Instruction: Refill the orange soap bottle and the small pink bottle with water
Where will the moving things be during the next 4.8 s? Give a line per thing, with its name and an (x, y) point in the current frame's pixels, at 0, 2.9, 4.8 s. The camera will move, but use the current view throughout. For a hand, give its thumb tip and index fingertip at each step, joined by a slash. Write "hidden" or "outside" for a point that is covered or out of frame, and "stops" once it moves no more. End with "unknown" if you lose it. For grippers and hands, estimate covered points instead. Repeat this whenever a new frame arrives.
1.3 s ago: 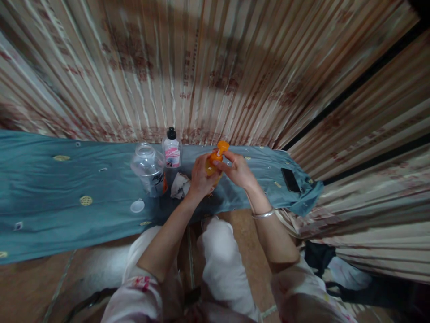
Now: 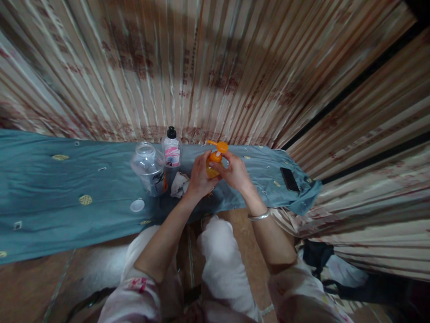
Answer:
left hand: (219, 174)/(211, 152) (211, 184)/(200, 157) unknown

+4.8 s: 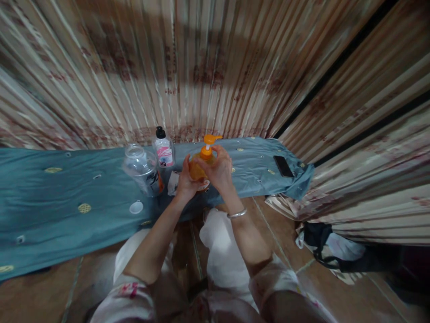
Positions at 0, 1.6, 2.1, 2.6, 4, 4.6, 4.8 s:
orange soap pump bottle: (201, 166) (211, 151) (213, 144) (207, 141) stops
right hand: (197, 155)/(207, 148) (214, 143)/(219, 135) (216, 140)/(217, 126) (209, 143)/(209, 130) (213, 149)/(212, 134) (195, 164)/(198, 152) (172, 157)/(185, 136)

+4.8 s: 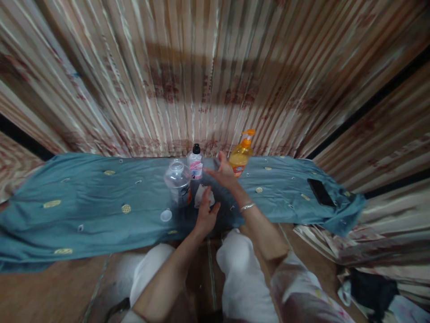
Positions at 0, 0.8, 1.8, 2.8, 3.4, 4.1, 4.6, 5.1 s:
small bottle with pink label: (196, 165) hidden (216, 243) (218, 248) (218, 252) (217, 252) (140, 209) (148, 209)
black bottle cap: (196, 149) hidden (230, 223) (236, 236) (236, 243) (244, 233) (181, 220) hidden
left hand: (217, 202)/(211, 187) (216, 208)/(206, 187) (222, 252)/(217, 225) (218, 262)/(217, 235) (220, 269)/(219, 241) (215, 271)/(215, 243) (157, 210)/(138, 201) (162, 213)/(145, 203)

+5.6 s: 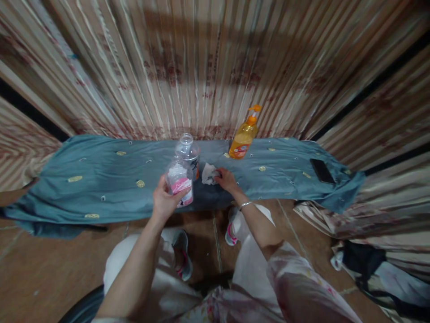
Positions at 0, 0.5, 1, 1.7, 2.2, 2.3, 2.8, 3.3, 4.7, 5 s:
small bottle with pink label: (179, 182) (197, 183) (209, 180) (227, 167) (229, 159) (224, 163) (219, 164) (224, 163) (219, 164) (220, 163)
crumpled white tissue: (210, 174) (219, 178) (224, 179) (224, 178) stops
large clear plastic bottle: (188, 154) (188, 154) (188, 154) (188, 154) (183, 158) (183, 157) (188, 156) (194, 152) (185, 147) (185, 145)
left hand: (189, 187)/(175, 177) (206, 191)/(193, 176) (215, 186)/(203, 173) (231, 176)/(216, 157) (197, 168)/(163, 154) (199, 166)/(167, 152) (199, 164)/(180, 151) (197, 164)/(187, 144) (189, 159)/(187, 135) (188, 157)/(188, 131)
right hand: (217, 176)/(216, 169) (227, 178)/(225, 169) (224, 179)/(222, 177) (224, 178)/(224, 168) (223, 166)/(227, 159) (219, 170)/(223, 160) (216, 173)/(220, 161) (220, 172)/(224, 161) (218, 172)/(222, 159) (218, 173)/(224, 157)

